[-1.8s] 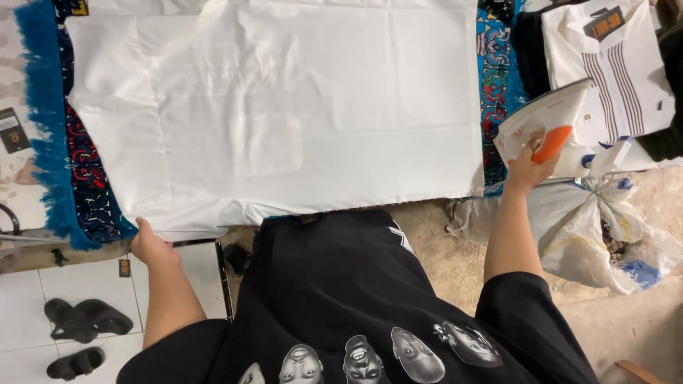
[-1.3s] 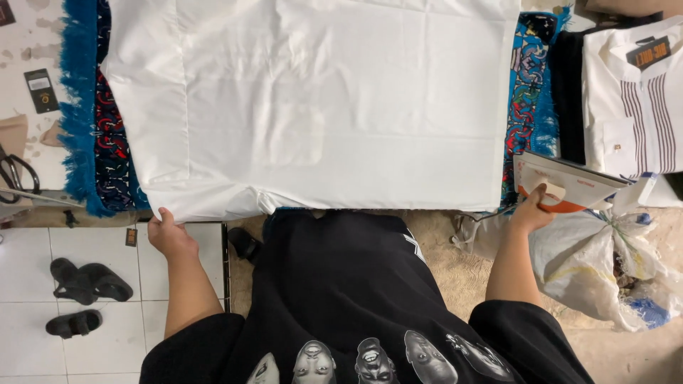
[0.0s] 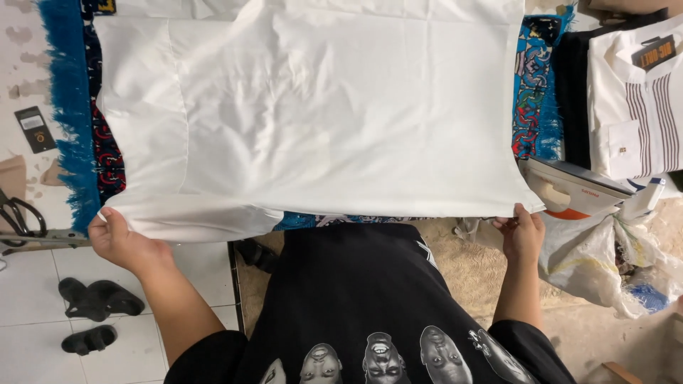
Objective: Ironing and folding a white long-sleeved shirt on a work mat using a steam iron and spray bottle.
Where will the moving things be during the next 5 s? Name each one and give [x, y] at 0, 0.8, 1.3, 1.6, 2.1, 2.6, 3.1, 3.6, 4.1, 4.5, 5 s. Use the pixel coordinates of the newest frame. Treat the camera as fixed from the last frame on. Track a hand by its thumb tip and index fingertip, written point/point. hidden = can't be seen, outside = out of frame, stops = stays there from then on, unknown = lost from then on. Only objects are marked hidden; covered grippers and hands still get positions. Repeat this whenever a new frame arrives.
white long-sleeved shirt: [309, 117] [302, 69] [307, 51] [307, 62] [284, 22] [307, 53] [304, 46] [308, 52] [311, 65] [320, 64] [314, 72]
left hand: [105, 206]/[111, 209] [92, 59]/[94, 78] outside [210, 174]/[155, 165] [91, 44]/[109, 81] [115, 123]/[102, 116] [118, 103]/[115, 115] [97, 119]/[97, 118] [95, 143]/[97, 139] [110, 146]/[90, 146] [140, 135]/[141, 153]
right hand: [518, 205]/[516, 206] [518, 98]/[515, 92] [518, 42]/[519, 46] [424, 132]/[442, 113] [405, 150]/[420, 131] [487, 122]/[508, 121] [507, 102]/[512, 111] [519, 115]/[520, 116] [507, 133]/[513, 139] [459, 105]/[463, 99] [459, 146]/[449, 157]

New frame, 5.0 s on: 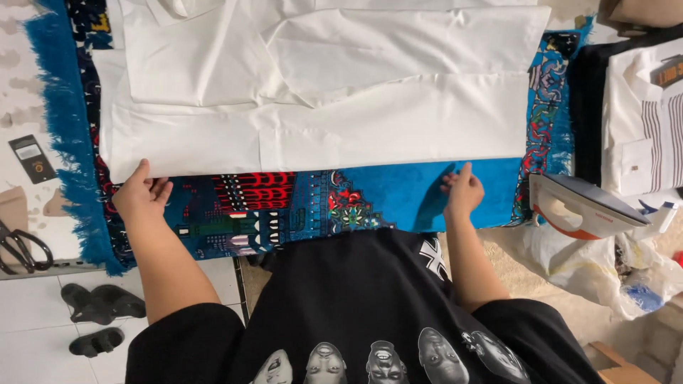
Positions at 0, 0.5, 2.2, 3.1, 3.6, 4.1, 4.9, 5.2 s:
white long-sleeved shirt: [320, 85] [326, 81] [322, 139] [296, 135] [257, 139] [311, 138] [323, 151] [332, 143]
left hand: [143, 161]/[145, 177] [126, 163]/[132, 161] [128, 246]/[133, 249] [133, 235]/[130, 225] [128, 250]/[120, 240] [156, 237]/[128, 238] [135, 250]/[140, 235] [151, 233]/[162, 216]
right hand: [470, 163]/[459, 172] [494, 154]/[484, 159] [485, 229]/[497, 221] [265, 128]/[281, 119] [273, 129]/[283, 114] [436, 205]/[456, 193] [509, 203]/[507, 216] [518, 209]/[513, 203]

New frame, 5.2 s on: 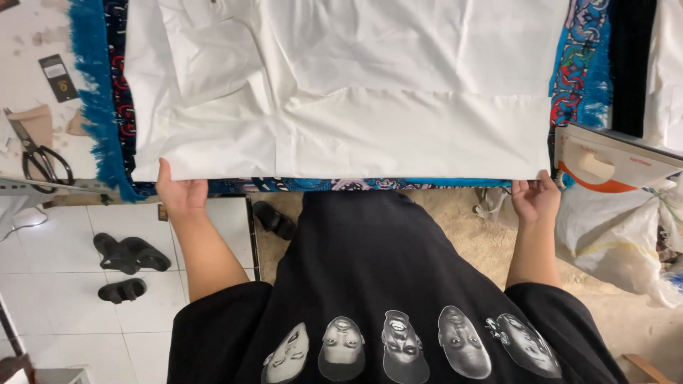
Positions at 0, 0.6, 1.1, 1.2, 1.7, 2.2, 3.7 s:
white long-sleeved shirt: [341, 80] [336, 31] outside outside [332, 72] [336, 78] [321, 58]
left hand: [162, 156]/[175, 145] [86, 81]/[109, 59] outside outside [139, 135]/[147, 135] [134, 153]/[143, 155] [283, 147]/[267, 121]
right hand: [540, 168]/[536, 163] [582, 86]/[575, 69] unknown

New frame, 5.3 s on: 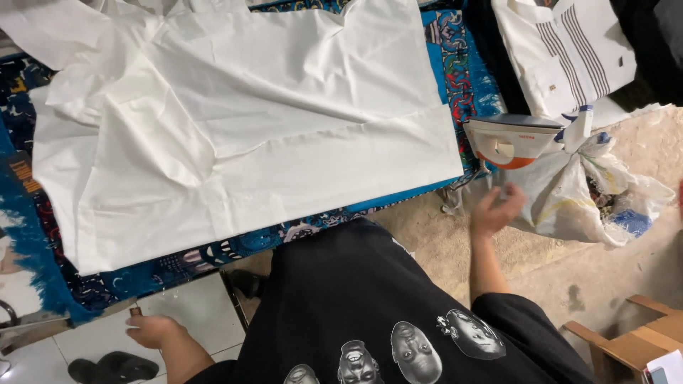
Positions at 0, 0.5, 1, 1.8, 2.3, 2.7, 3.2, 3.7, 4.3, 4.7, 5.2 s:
white spray bottle with blue nozzle: [578, 126] [577, 124] [512, 262] [284, 291] [245, 297] [246, 291] [245, 289] [266, 281] [291, 275] [318, 266] [364, 247]
left hand: [125, 323]/[127, 328] [223, 305]/[233, 319] [124, 270]/[101, 285] [94, 267]/[92, 268] [175, 252]/[174, 230] [124, 272]/[119, 249] [182, 264]/[180, 240] [109, 258]/[91, 244] [102, 254]/[66, 239] [222, 239]/[222, 216] [268, 245]/[272, 221]
right hand: [500, 186]/[506, 182] [570, 125]/[568, 118] [550, 255]/[539, 245] [268, 294]/[270, 280] [228, 303]/[235, 282] [232, 299]/[237, 278] [233, 298]/[236, 275] [252, 280]/[259, 262] [281, 258]/[285, 253] [309, 252]/[313, 242] [361, 228]/[364, 224]

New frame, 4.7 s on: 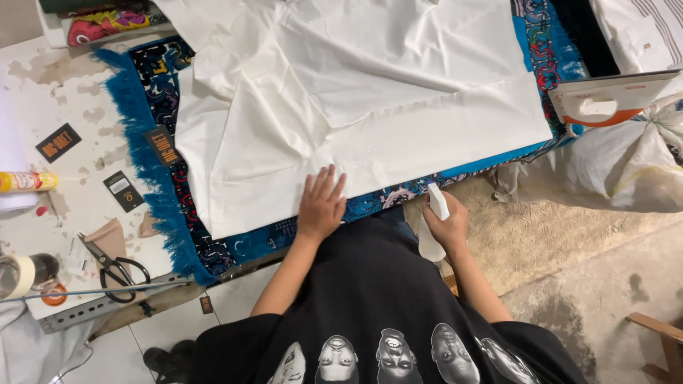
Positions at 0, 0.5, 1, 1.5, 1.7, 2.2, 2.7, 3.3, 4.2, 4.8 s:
white spray bottle with blue nozzle: [433, 221] [475, 203] [522, 188] [531, 185] [526, 188] [546, 185] [501, 173] [326, 217] [471, 212] [677, 119]
left hand: [345, 197]/[347, 174] [379, 206]/[385, 181] [386, 198]/[376, 183] [399, 177]/[394, 152] [399, 177]/[395, 152] [400, 177]/[396, 152] [346, 199]/[330, 182] [233, 267]/[217, 266] [304, 259]/[296, 268] [432, 134]/[424, 150]
right hand: [425, 208]/[428, 199] [471, 185]/[473, 181] [527, 161]/[529, 168] [527, 167]/[527, 167] [516, 175]/[519, 176] [546, 167]/[546, 175] [485, 167]/[489, 153] [320, 229]/[316, 213] [462, 200]/[466, 197] outside

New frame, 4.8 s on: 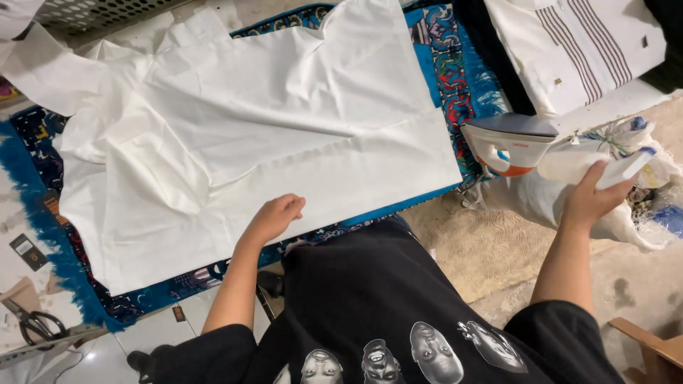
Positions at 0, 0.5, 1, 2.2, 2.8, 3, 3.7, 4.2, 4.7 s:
white long-sleeved shirt: [256, 139] [250, 144] [248, 154] [253, 144] [254, 136] [248, 141] stops
white spray bottle with blue nozzle: [592, 167] [603, 114] stops
left hand: [303, 200]/[304, 211] [351, 58]/[346, 52] [375, 18]/[362, 2] outside outside [400, 91]/[400, 76] [364, 162]/[367, 139] [326, 170]/[320, 147] [307, 217]/[283, 198]
right hand: [603, 161]/[641, 166] [610, 115]/[641, 99] [606, 198]/[610, 187] [431, 161]/[439, 165] [408, 194]/[415, 171] [421, 190]/[419, 177] [412, 137]/[430, 111] [409, 160]/[425, 133] [428, 180]/[435, 162]

